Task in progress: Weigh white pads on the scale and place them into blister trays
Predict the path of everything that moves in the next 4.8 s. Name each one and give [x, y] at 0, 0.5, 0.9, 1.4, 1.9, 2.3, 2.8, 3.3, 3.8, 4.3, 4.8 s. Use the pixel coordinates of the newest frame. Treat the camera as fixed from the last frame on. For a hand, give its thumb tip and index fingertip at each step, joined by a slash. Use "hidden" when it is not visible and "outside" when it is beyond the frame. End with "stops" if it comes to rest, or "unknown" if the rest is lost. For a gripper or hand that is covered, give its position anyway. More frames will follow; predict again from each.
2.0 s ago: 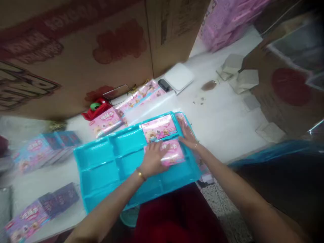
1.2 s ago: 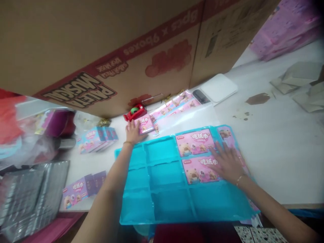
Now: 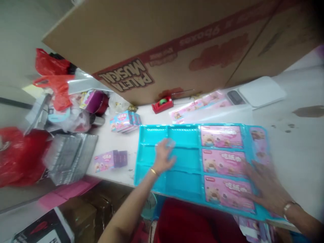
blue and pink candy box: [119, 122] [137, 123] [174, 130] [179, 135] stops
blue and pink candy box: hidden [123, 120] [123, 120] [123, 121] [175, 151] [172, 153] stops
blue and pink candy box: hidden hidden hidden hidden [128, 122] [125, 123] [158, 163] [183, 178] [182, 182] stops
purple candy box: [103, 161] [103, 161] [103, 161] [103, 161] [103, 161] [103, 161] [103, 161] [103, 161] [114, 156] [165, 133] [167, 133]
left hand: [176, 157]/[175, 143] [143, 132]/[141, 115] [186, 145]/[189, 129] [128, 128]/[123, 115] [181, 168]/[187, 151] [145, 132]/[137, 117] [156, 175]/[163, 156] [184, 184]/[188, 169] [115, 164]/[115, 149] [168, 143]/[172, 130] [112, 170]/[112, 154]
right hand: [240, 190]/[244, 167] [193, 134]/[201, 119] [191, 138]/[200, 121] [192, 139]/[202, 122] [192, 161]/[201, 138] [198, 158]/[205, 138] [207, 168]/[217, 151] [209, 186]/[216, 163] [183, 149]/[189, 133] [179, 140]/[187, 127] [181, 141]/[189, 128]

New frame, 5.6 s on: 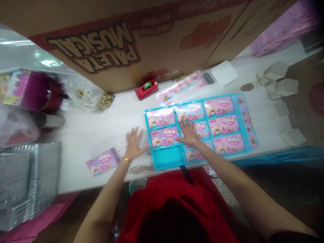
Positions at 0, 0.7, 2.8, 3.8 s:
purple candy box: [102, 163] [171, 156] hidden hidden
left hand: [147, 145]/[142, 131] [168, 167]/[171, 150] outside outside
right hand: [174, 138]/[179, 121] [180, 150]/[185, 132] outside outside

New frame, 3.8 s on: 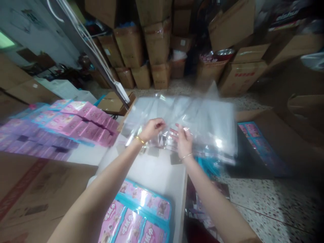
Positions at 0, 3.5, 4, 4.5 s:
turquoise blister tray: [139, 216] outside outside outside
large clear plastic bag: [185, 125] outside outside hidden
left hand: [167, 125]/[165, 128] outside outside unknown
right hand: [180, 125]/[177, 127] [142, 242]/[146, 209] outside outside/[146, 238]

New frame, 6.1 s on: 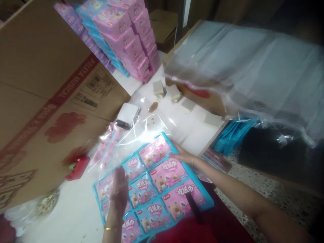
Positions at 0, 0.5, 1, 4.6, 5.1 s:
turquoise blister tray: [152, 192] [149, 189] [154, 191] [142, 199] [125, 218]
large clear plastic bag: [137, 159] [133, 157] [145, 163] [138, 192] [130, 223]
left hand: [114, 187]/[118, 169] [110, 202]/[115, 194] [91, 183]/[102, 177] unknown
right hand: [169, 155]/[171, 138] [165, 151]/[171, 132] [169, 157]/[170, 143] [173, 170]/[173, 166] [189, 193]/[186, 189]

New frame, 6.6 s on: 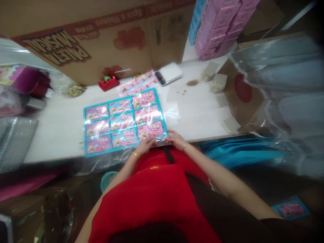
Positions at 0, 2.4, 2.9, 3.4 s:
turquoise blister tray: [123, 122] [123, 125] [118, 130] [111, 136]
large clear plastic bag: [124, 128] [125, 131] [118, 132] [111, 134]
left hand: [156, 139]/[156, 145] [85, 161]/[85, 163] unknown
right hand: [165, 139]/[165, 134] [169, 133]/[176, 130] unknown

